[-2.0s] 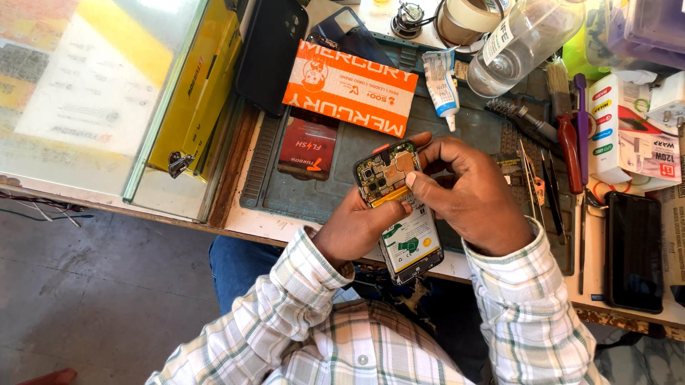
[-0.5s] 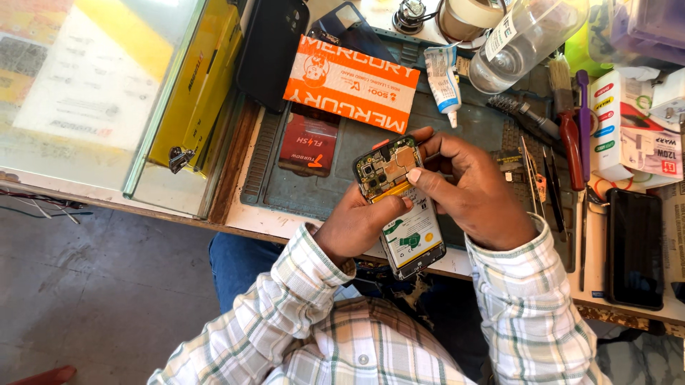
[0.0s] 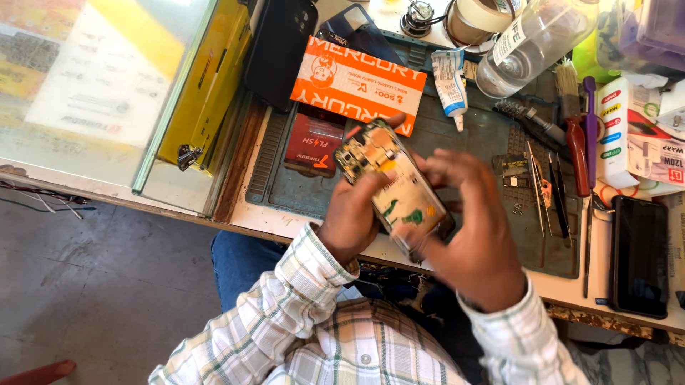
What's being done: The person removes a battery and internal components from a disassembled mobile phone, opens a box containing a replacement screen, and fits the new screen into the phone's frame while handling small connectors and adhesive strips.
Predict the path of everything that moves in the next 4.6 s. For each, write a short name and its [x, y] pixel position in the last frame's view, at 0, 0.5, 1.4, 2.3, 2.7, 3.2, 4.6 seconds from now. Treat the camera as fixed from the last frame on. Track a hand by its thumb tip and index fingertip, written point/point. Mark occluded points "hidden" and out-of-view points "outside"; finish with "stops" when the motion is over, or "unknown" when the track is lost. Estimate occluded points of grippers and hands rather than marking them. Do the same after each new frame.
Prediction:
disassembled phone with vivo screen film: [394, 189] [408, 188] [408, 205] [413, 181] stops
left hand: [387, 176]/[396, 119] [353, 158]/[405, 132] [397, 179]/[389, 114] [435, 143]/[402, 90] [444, 154]/[409, 101] [447, 157]/[414, 103] [446, 158]/[415, 95]
right hand: [397, 227]/[431, 164] [411, 245]/[432, 193] [423, 260]/[420, 209] [457, 194]/[444, 182] [445, 197]/[437, 187] [446, 202]/[440, 192] [442, 203]/[441, 197]

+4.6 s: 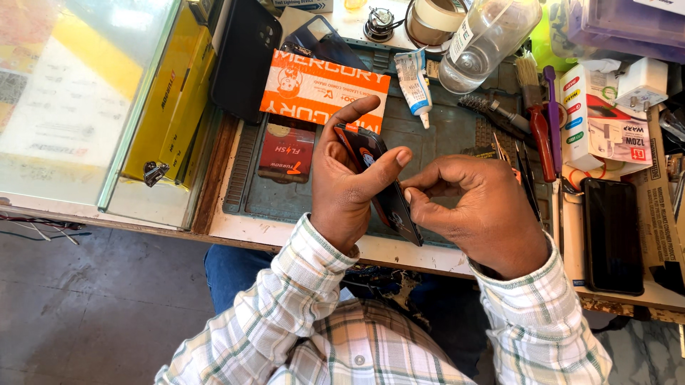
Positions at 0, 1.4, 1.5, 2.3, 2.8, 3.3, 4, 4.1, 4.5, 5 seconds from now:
disassembled phone with vivo screen film: [380, 185] [380, 187] [381, 187] [382, 190] [379, 194] [378, 207] [376, 186] [381, 188] [393, 198] [432, 203]
orange Mercury screen box: [325, 92] [325, 92] [325, 92] [325, 92] [325, 92] [325, 92] [325, 92] [325, 92] [325, 92] [335, 107]
left hand: [406, 157]/[374, 100] [408, 157]/[375, 99] [405, 156]/[373, 99] [406, 159]/[373, 101] [397, 158]/[367, 104] [396, 164]/[368, 111] [354, 139]/[343, 107] [334, 133]/[344, 110] [338, 160]/[345, 138] [319, 143]/[337, 86]
right hand: [411, 201]/[410, 195] [410, 203]/[411, 197] [410, 204]/[411, 198] [411, 209]/[412, 200] [405, 207]/[407, 198] [404, 211]/[407, 207] [397, 228]/[401, 213] [402, 225]/[405, 214] [421, 231]/[409, 210] [461, 234]/[449, 213]

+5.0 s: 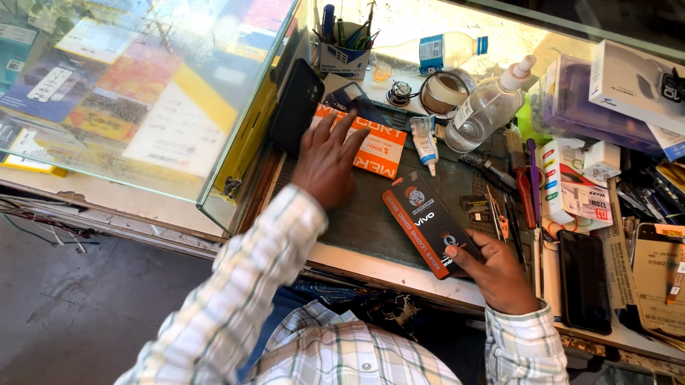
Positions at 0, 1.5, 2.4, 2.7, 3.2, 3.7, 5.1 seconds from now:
disassembled phone with vivo screen film: [430, 224] [406, 214] [398, 215] stops
orange Mercury screen box: [359, 141] [380, 220] [390, 215] [396, 212] stops
left hand: [344, 167]/[364, 125] [363, 243]/[342, 169] [371, 236]/[354, 178] [374, 233]/[356, 175] [365, 218]/[364, 204] [365, 220]/[364, 215] [362, 225]/[361, 214]
right hand: [452, 252]/[443, 236] [436, 235]/[425, 218] [418, 232]/[429, 208] [443, 224]/[453, 220] [447, 230]/[458, 247] [447, 238]/[461, 258] [462, 237]/[476, 222]

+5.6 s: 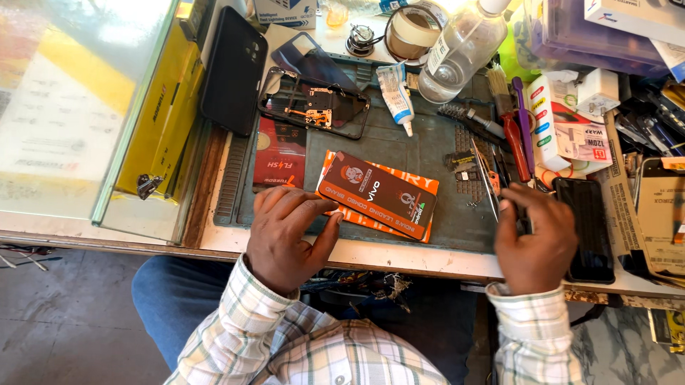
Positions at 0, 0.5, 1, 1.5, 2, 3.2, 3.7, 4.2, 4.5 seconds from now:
thin metal pry tool: [544, 225] [544, 225] [544, 225] [539, 210] [537, 190] [542, 227] stops
right hand: [507, 203]/[508, 196] [555, 203]/[558, 199] [542, 222]/[550, 219] [543, 202]/[550, 202] [537, 194]/[542, 181] [471, 217]/[477, 210] [451, 224]/[460, 220] [451, 225]/[459, 225] [451, 230]/[463, 240]

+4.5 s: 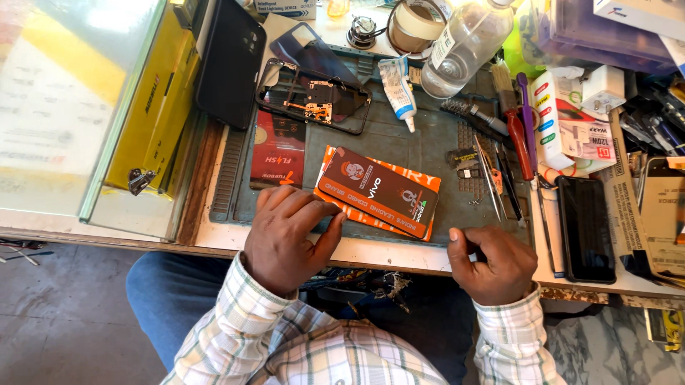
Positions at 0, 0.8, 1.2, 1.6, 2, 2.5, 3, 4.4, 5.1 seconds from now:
grey handheld rotary tool: [486, 119] [486, 119] [486, 119] [486, 119] [486, 119] [486, 119] [486, 119] [486, 119] [538, 99]
left hand: [340, 219]/[333, 211] [340, 219]/[333, 212] [340, 220]/[334, 213] [339, 220]/[333, 213] [320, 214]/[325, 199] [316, 210]/[321, 191] [316, 210]/[321, 189] [316, 210]/[321, 194] [315, 211]/[320, 197]
right hand: [453, 229]/[465, 240] [450, 235]/[463, 248] [448, 235]/[459, 247] [446, 234]/[456, 245] [445, 235]/[455, 244] [443, 232]/[456, 242] [443, 232]/[456, 242] [503, 152]/[509, 147] [512, 103]/[522, 98]

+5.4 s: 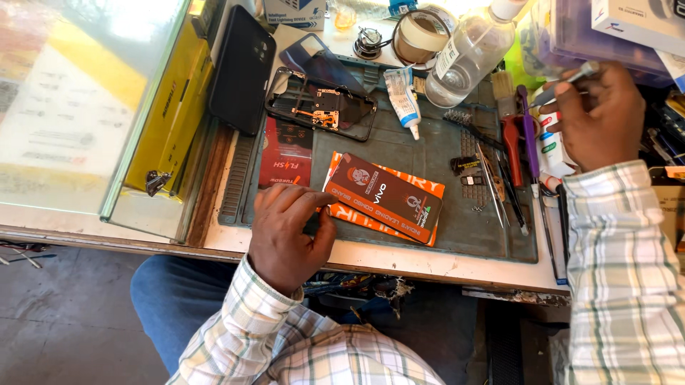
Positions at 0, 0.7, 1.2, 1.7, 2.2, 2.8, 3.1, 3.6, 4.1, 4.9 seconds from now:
grey handheld rotary tool: [564, 86] [509, 109] [447, 138] [458, 128] stops
left hand: [324, 213]/[330, 198] [324, 214]/[330, 199] [325, 216]/[331, 200] [327, 214]/[331, 201] [327, 210]/[333, 196] [325, 210]/[331, 194] [323, 208]/[328, 186] [339, 206]/[324, 165] [354, 218]/[327, 167] [354, 221]/[326, 164]
right hand: [562, 87]/[567, 82] [499, 120]/[502, 104] [448, 147]/[445, 136] [467, 132]/[469, 119] [497, 254]/[501, 222] [486, 285]/[498, 227] [425, 240]/[441, 177] [403, 225]/[421, 170] [399, 222]/[424, 168] [392, 227]/[414, 152]

